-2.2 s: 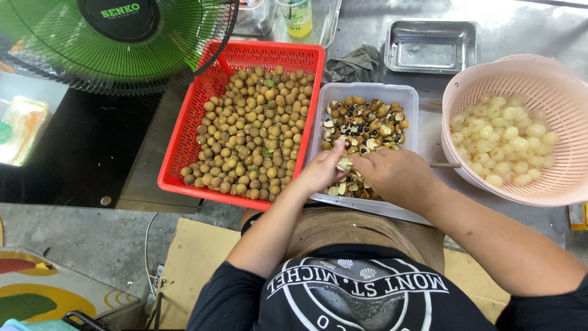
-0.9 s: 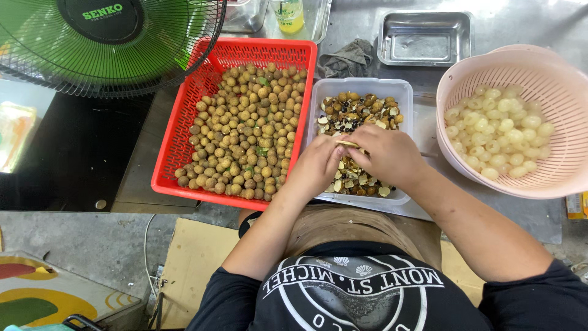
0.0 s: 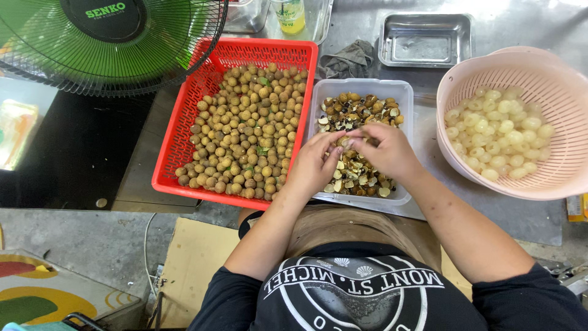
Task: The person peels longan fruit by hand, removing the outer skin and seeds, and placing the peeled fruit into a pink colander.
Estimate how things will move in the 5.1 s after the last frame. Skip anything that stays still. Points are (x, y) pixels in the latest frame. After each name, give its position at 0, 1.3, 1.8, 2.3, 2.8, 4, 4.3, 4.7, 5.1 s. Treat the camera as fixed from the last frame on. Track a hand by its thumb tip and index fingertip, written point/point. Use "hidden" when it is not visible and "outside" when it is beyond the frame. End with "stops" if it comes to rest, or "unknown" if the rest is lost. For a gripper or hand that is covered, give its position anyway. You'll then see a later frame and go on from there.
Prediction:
thin metal pitting tool: (367, 141) (387, 168) (393, 147) hidden hidden hidden (374, 141) (362, 147) (359, 147)
longan fruit: (345, 143) (367, 146) (371, 146) hidden hidden hidden hidden hidden hidden
longan fruit: hidden hidden hidden hidden (321, 140) (347, 147) (349, 148) (343, 138) (345, 140)
left hand: (338, 151)/(343, 133) (357, 146)/(359, 138) (350, 136)/(354, 133) (251, 159)/(253, 153) (312, 141)/(325, 130) (343, 147)/(354, 154) (343, 150)/(353, 137) (341, 146)/(341, 128) (346, 149)/(345, 129)
right hand: (355, 142)/(352, 136) (363, 152)/(367, 138) (372, 153)/(379, 144) unknown

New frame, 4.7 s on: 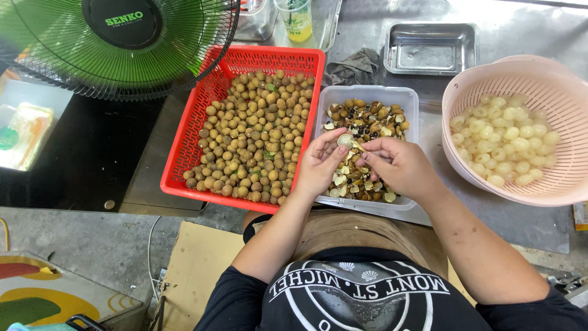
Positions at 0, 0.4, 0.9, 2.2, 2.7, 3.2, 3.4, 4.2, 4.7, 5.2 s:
thin metal pitting tool: (364, 150) (362, 149) (403, 171) (365, 157) (366, 150) hidden hidden hidden (401, 163) (417, 156)
longan fruit: (345, 141) (348, 143) (345, 163) (340, 146) (353, 146) (341, 137) (361, 147) hidden hidden hidden
left hand: (344, 149)/(344, 131) (349, 151)/(348, 132) (343, 142)/(342, 167) (335, 140)/(342, 151) (348, 154)/(354, 137) (337, 143)/(333, 128) (357, 152)/(358, 141) (276, 112)/(271, 108) (336, 143)/(349, 124) (346, 146)/(355, 134)
right hand: (366, 156)/(360, 150) (363, 154)/(360, 145) (358, 168)/(369, 168) (362, 162)/(360, 164) (358, 151)/(358, 145) (354, 160)/(357, 156) (365, 153)/(365, 137) (436, 163)/(435, 146) (373, 162)/(359, 136) (376, 161)/(355, 137)

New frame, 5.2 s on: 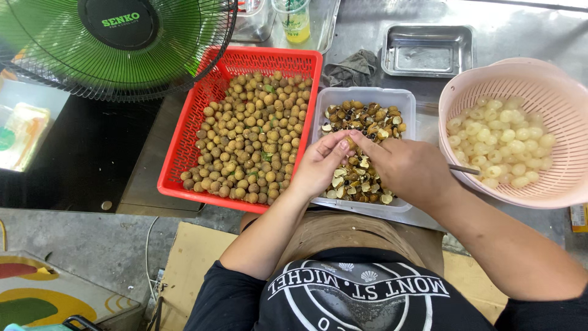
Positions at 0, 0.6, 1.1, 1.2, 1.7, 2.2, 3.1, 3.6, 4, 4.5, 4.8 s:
thin metal pitting tool: (415, 156) (370, 142) (363, 141) (363, 142) (403, 169) (407, 165) (381, 153) (374, 150) (369, 152) hidden hidden
longan fruit: (350, 143) (349, 138) (350, 137) (349, 136) (346, 155) (350, 158) (348, 146) (359, 147) (348, 140) (373, 152) (492, 131)
left hand: (345, 146)/(354, 134) (344, 146)/(350, 127) (348, 147)/(348, 126) (348, 146)/(349, 126) (346, 135)/(350, 157) (348, 146)/(350, 160) (343, 142)/(349, 149) (352, 153)/(358, 142) (339, 143)/(344, 133) (361, 149)/(367, 144) (313, 136)/(309, 124)
right hand: (375, 161)/(354, 137) (376, 155)/(375, 142) (368, 148)/(363, 144) (368, 148)/(364, 142) (363, 162)/(371, 164) (370, 169)/(369, 165) (369, 159)/(371, 155) (361, 151)/(364, 148) (360, 154)/(361, 156) (380, 153)/(377, 145) (488, 138)/(484, 140)

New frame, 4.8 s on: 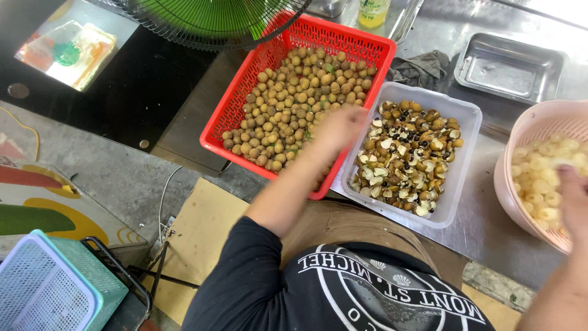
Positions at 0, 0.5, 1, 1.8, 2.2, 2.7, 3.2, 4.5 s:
thin metal pitting tool: hidden hidden (484, 172) (443, 155) (427, 149) (426, 149) (469, 184) (409, 162)
longan fruit: hidden hidden (402, 144) (410, 158) (415, 140) (415, 140) (413, 155) (398, 156)
left hand: (364, 126)/(362, 112) (336, 104)/(336, 100) (398, 142)/(412, 139) (404, 155)/(417, 159) (406, 141)/(418, 127) (411, 142)/(418, 131) (406, 152)/(410, 146) (394, 139)/(394, 165)
right hand: (555, 173)/(548, 174) (439, 188)/(433, 171) (428, 165)/(412, 133) (432, 149)/(432, 137) (430, 159)/(425, 152) (429, 156)/(425, 151) (424, 167)/(435, 167) (410, 165)/(405, 174)

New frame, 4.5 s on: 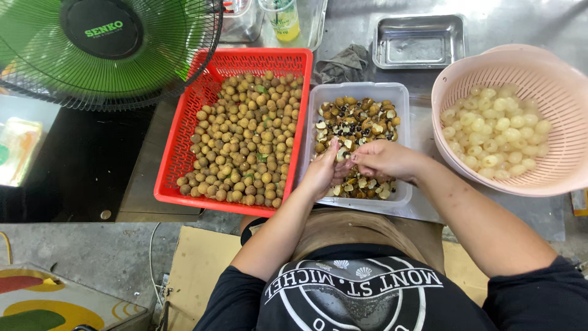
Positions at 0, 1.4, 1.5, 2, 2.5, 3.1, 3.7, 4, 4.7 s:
thin metal pitting tool: (354, 157) (386, 154) (392, 160) hidden hidden hidden (397, 155) (381, 151) (348, 143)
longan fruit: (343, 154) (367, 158) (370, 157) hidden hidden hidden hidden hidden hidden
longan fruit: hidden hidden hidden hidden hidden (327, 132) (337, 143) (349, 171) (336, 136)
left hand: (334, 140)/(342, 164) (360, 166)/(360, 156) (360, 164)/(361, 155) (341, 140)/(342, 129) (275, 112)/(268, 108) (322, 138)/(326, 118) (333, 146)/(340, 134) (343, 164)/(353, 161) (330, 144)/(336, 126)
right hand: (354, 161)/(354, 169) (369, 162)/(365, 152) (370, 156)/(366, 150) (452, 143)/(458, 143) (459, 177)/(469, 155) (359, 160)/(344, 136) (352, 158)/(335, 139) (370, 128)/(363, 112) (354, 151)/(348, 145)

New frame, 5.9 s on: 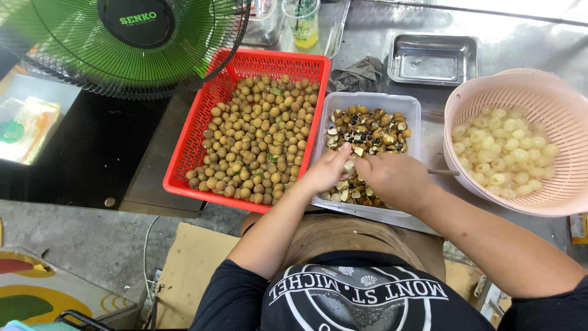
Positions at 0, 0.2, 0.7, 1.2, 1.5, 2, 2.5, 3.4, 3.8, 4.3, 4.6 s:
thin metal pitting tool: (404, 168) (404, 166) (364, 164) (383, 167) (377, 153) (390, 150) (391, 166) hidden hidden (423, 163) (422, 161)
longan fruit: (349, 165) (351, 159) (357, 162) (352, 152) (359, 150) (356, 146) (373, 162) hidden hidden hidden hidden
longan fruit: hidden hidden hidden hidden hidden hidden hidden hidden (328, 123) (352, 152) (351, 151)
left hand: (347, 145)/(348, 168) (340, 146)/(352, 167) (350, 150)/(351, 167) (349, 155)/(352, 152) (355, 160)/(360, 141) (349, 151)/(354, 139) (363, 161)/(366, 154) (277, 116)/(276, 109) (317, 120)/(333, 111) (350, 157)/(358, 141) (351, 153)/(358, 142)
right hand: (367, 173)/(365, 166) (366, 171)/(361, 162) (367, 166)/(367, 169) (373, 171)/(375, 166) (366, 157)/(365, 147) (373, 150)/(371, 151) (371, 168)/(373, 154) (437, 189)/(433, 181) (381, 183)/(368, 160) (376, 166)/(353, 140) (374, 167)/(353, 143)

